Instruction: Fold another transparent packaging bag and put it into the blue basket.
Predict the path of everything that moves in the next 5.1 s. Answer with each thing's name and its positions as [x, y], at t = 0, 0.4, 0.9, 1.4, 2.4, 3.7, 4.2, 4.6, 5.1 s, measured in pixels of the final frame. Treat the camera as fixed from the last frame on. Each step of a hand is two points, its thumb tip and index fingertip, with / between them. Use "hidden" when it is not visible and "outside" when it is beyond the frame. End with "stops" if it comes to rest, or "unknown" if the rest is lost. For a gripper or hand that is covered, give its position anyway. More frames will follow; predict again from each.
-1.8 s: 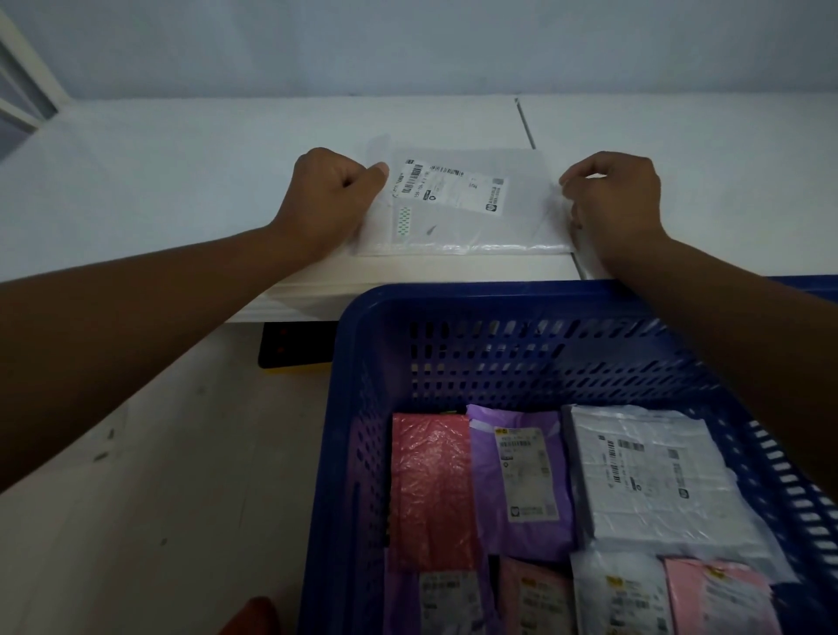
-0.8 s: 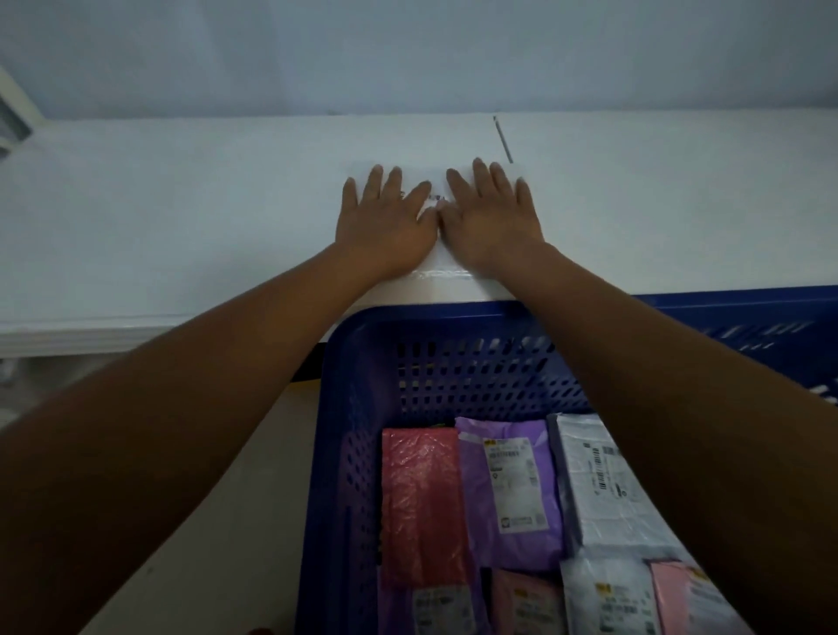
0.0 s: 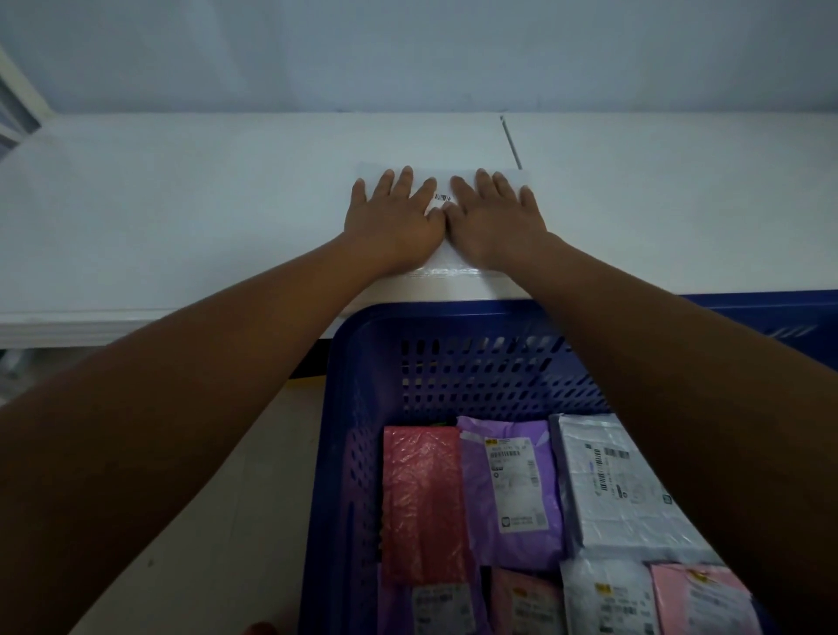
left hand: [437, 205]/[429, 173] [436, 204]/[437, 168] [435, 205]/[435, 175] [438, 205]/[432, 176] [437, 237]/[409, 196] [431, 159]/[437, 146] [369, 141]/[388, 137] [336, 129]/[353, 133] [378, 125]/[397, 128]
right hand: [449, 203]/[459, 174] [448, 203]/[450, 165] [449, 208]/[450, 174] [450, 204]/[461, 177] [439, 212]/[456, 187] [453, 160]/[442, 153] [524, 121]/[490, 149] [529, 142]/[500, 176] [548, 126]/[527, 155]

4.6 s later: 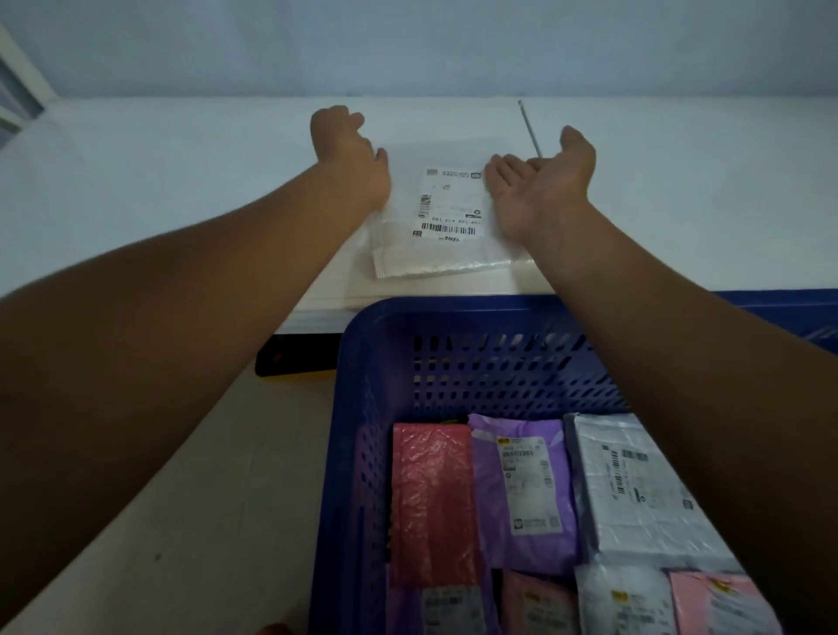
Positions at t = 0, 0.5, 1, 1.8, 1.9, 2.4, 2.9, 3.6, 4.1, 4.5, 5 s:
translucent white packaging bag with shipping label: [453, 207] [465, 208] [460, 207] [465, 203] [462, 203] [466, 204] [467, 206] [468, 196] [433, 182] [421, 179] [452, 194]
left hand: [348, 114]/[365, 118] [392, 108]/[412, 112] [395, 126]/[404, 118] [462, 150]/[472, 141] [449, 171]/[453, 205] [444, 207]/[439, 169] [442, 202]/[422, 163] [431, 193]/[410, 159] [404, 176]/[404, 194] [420, 190]/[411, 196] [438, 217]/[449, 202]
right hand: [553, 127]/[519, 164] [574, 110]/[548, 142] [518, 117]/[513, 131] [473, 151]/[445, 163] [467, 170]/[456, 187] [466, 220]/[459, 180] [501, 190]/[501, 196] [576, 149]/[551, 153] [511, 193]/[517, 155] [518, 191]/[505, 200] [482, 208]/[483, 161]

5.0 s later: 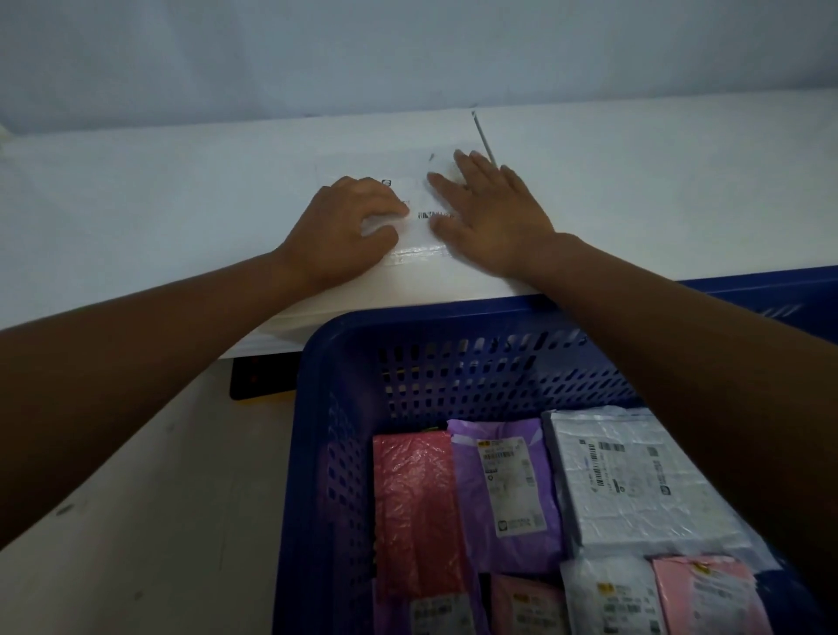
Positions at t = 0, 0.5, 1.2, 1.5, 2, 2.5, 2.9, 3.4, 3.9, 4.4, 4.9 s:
translucent white packaging bag with shipping label: [406, 204] [408, 206] [405, 205] [407, 205] [408, 204] [416, 222] [419, 219] [405, 215] [406, 215] [406, 214] [389, 215]
left hand: [392, 228]/[405, 213] [400, 219]/[393, 182] [405, 217]/[396, 174] [400, 215]/[393, 179] [400, 219]/[389, 181] [414, 205]/[397, 167] [426, 207]/[406, 174] [394, 219]/[383, 181] [388, 227]/[387, 189] [387, 232]/[315, 189] [348, 203]/[328, 220]
right hand: [436, 216]/[435, 171] [448, 196]/[438, 162] [421, 224]/[421, 179] [424, 218]/[424, 183] [472, 175]/[493, 158] [470, 195]/[484, 209] [460, 197]/[455, 176] [434, 201]/[434, 174] [404, 212]/[422, 179] [451, 201]/[499, 193] [459, 198]/[465, 204]

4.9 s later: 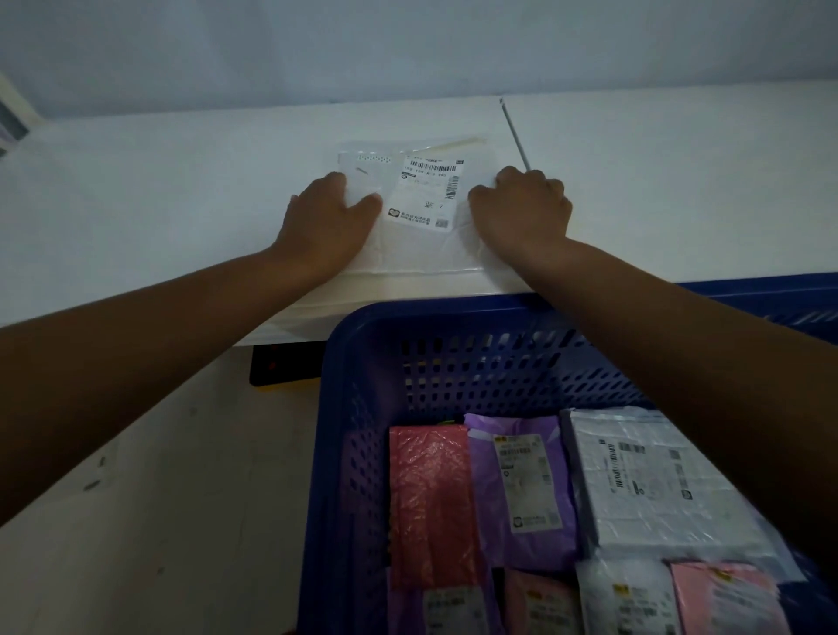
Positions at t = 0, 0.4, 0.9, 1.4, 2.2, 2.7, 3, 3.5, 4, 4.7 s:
translucent white packaging bag with shipping label: [415, 206] [415, 185] [435, 157] [417, 109] [435, 199] [448, 195] [451, 194] [459, 202] [458, 206] [457, 197]
left hand: [374, 192]/[354, 210] [378, 175]/[332, 148] [425, 131]/[413, 159] [393, 129]/[409, 106] [425, 209]/[420, 173] [445, 201]/[438, 164] [450, 180]/[437, 131] [462, 174]/[442, 141] [458, 163]/[447, 128] [444, 175]/[419, 196]
right hand: [487, 189]/[492, 195] [469, 171]/[487, 157] [497, 106]/[462, 123] [475, 138]/[470, 151] [440, 202]/[452, 165] [463, 195]/[475, 163] [473, 153]/[481, 155] [473, 159]/[480, 150] [472, 158]/[479, 160] [483, 175]/[493, 196]

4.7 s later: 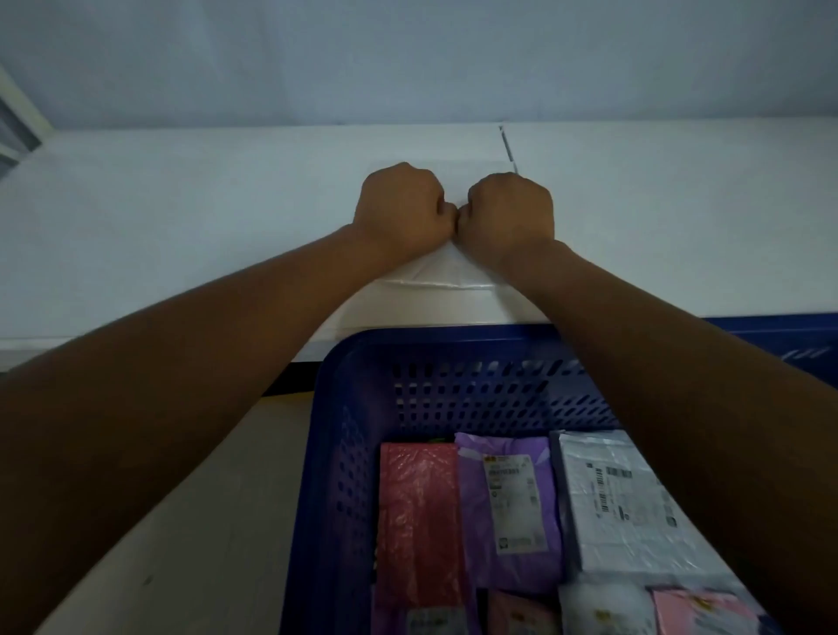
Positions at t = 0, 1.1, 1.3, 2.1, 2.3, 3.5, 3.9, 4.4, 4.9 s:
translucent white packaging bag with shipping label: [452, 225] [439, 224] [442, 226] [443, 224] [445, 226] [425, 240] [429, 239] [427, 240] [415, 240]
left hand: [439, 204]/[414, 224] [444, 225]/[417, 163] [440, 228]/[422, 181] [435, 229]/[428, 193] [434, 229]/[427, 189] [449, 234]/[450, 195] [445, 235]/[442, 199] [419, 227]/[410, 195] [381, 218]/[363, 186]
right hand: [478, 204]/[487, 225] [460, 222]/[477, 172] [456, 227]/[471, 185] [458, 231]/[468, 196] [460, 225]/[472, 183] [456, 238]/[449, 195] [455, 233]/[461, 196] stops

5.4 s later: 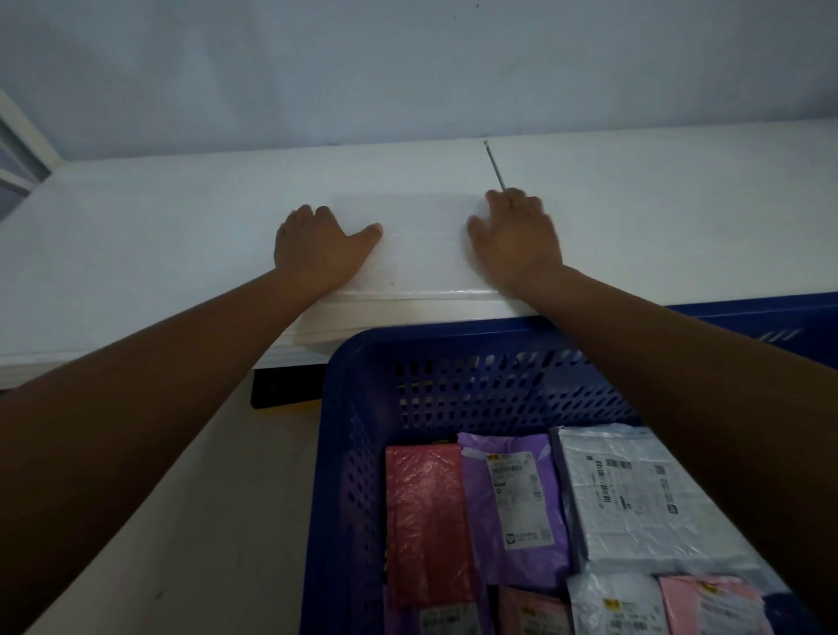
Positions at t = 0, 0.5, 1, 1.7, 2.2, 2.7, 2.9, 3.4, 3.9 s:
translucent white packaging bag with shipping label: [414, 246] [419, 243] [411, 241] [411, 219] [414, 230] [423, 238] [447, 250] [479, 259] [500, 303]
left hand: [375, 221]/[323, 217] [361, 213]/[347, 215] [357, 214]/[351, 214] [344, 219]/[354, 199] [362, 218]/[363, 210] [362, 229]/[363, 218] [380, 244]/[376, 235] [408, 256]/[399, 244] [428, 301]/[431, 284]
right hand: [476, 218]/[492, 204] [493, 225]/[504, 226] [489, 212]/[501, 214] [476, 240]/[476, 212] [476, 236]/[486, 218] [496, 255]/[493, 229] [518, 262]/[526, 246] [561, 282]/[573, 258] [596, 338]/[603, 308]

